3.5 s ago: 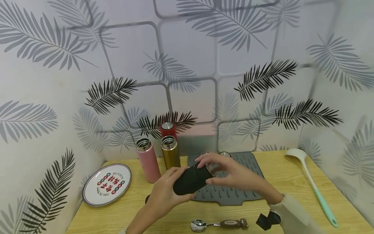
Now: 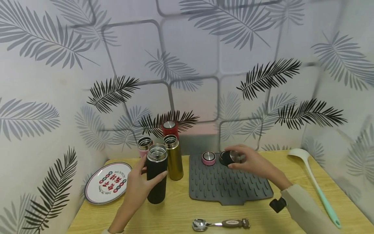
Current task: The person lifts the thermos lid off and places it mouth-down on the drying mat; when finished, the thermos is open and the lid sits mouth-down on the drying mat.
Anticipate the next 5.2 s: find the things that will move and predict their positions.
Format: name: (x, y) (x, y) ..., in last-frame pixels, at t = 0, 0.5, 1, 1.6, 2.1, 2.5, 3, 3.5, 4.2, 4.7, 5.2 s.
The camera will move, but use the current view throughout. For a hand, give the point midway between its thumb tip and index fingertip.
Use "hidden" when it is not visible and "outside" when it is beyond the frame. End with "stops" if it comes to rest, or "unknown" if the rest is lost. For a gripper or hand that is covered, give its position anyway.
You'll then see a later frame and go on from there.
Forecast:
black thermos body: (157, 177) (146, 174) (147, 172) (148, 174) stops
black thermos lid: (230, 159) (247, 157) (244, 158) stops
red thermos body: (172, 136) (172, 136) (172, 136) (172, 136) (172, 136) (172, 136) (172, 136) (172, 136) (176, 135) (177, 124) (187, 126)
red thermos lid: (169, 127) (169, 127) (169, 127) (169, 127) (169, 127) (169, 127) (169, 127) (169, 127) (173, 125) (170, 102) (172, 95)
left hand: (162, 157) (151, 159) (151, 159) (152, 161) (150, 160) (147, 152) (172, 119) (177, 122) (178, 125) (176, 103) (177, 101)
right hand: (224, 154) (238, 151) (238, 153) stops

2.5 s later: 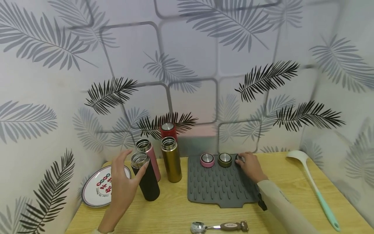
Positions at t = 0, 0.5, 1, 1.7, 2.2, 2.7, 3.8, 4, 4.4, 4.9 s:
red thermos body: (171, 137) (171, 137) (171, 137) (174, 137) (175, 126) (184, 129) (188, 191) (188, 192) (190, 196) (191, 195)
red thermos lid: (168, 129) (168, 129) (168, 129) (171, 126) (168, 104) (169, 97) (193, 157) (193, 159) (197, 163) (203, 160)
left hand: (145, 154) (171, 121) (176, 124) (176, 127) (174, 105) (175, 103) (193, 155) (194, 156) (197, 161) (197, 170)
right hand: (235, 154) (234, 154) (235, 155) (235, 155) (234, 154) (235, 155) (210, 166) (199, 178) (192, 179) (195, 177)

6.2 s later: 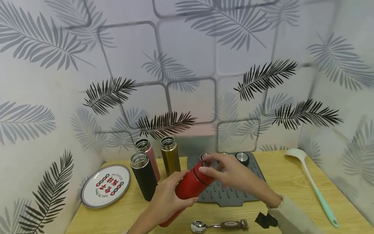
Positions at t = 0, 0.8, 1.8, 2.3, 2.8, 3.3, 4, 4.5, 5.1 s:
red thermos body: (183, 194) (183, 195) (185, 195) (185, 196) (186, 196) (185, 196) (183, 198) (183, 196) (175, 182)
red thermos lid: (205, 172) (205, 174) (205, 178) (207, 177) (208, 179) (207, 178) (205, 177) (210, 166) (226, 161)
left hand: (194, 179) (195, 180) (195, 183) (196, 183) (197, 184) (196, 184) (195, 183) (192, 179) (180, 165)
right hand: (201, 161) (203, 168) (202, 175) (208, 152) (205, 168) (203, 162) (201, 173) (206, 166) (220, 159)

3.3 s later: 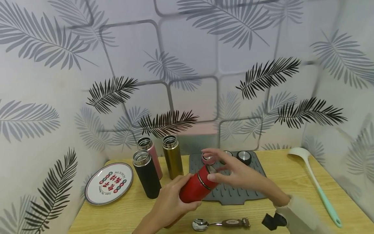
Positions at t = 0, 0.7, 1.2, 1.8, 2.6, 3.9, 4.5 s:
red thermos body: (187, 194) (184, 196) (184, 194) (177, 180) (175, 173) stops
red thermos lid: (208, 176) (206, 175) (211, 165) (228, 160) (234, 168) (228, 170) (228, 170)
left hand: (198, 182) (196, 182) (194, 178) (181, 163) (178, 159) (174, 161) (175, 161)
right hand: (205, 161) (202, 171) (208, 165) (222, 158) (226, 165) (222, 166) (222, 166)

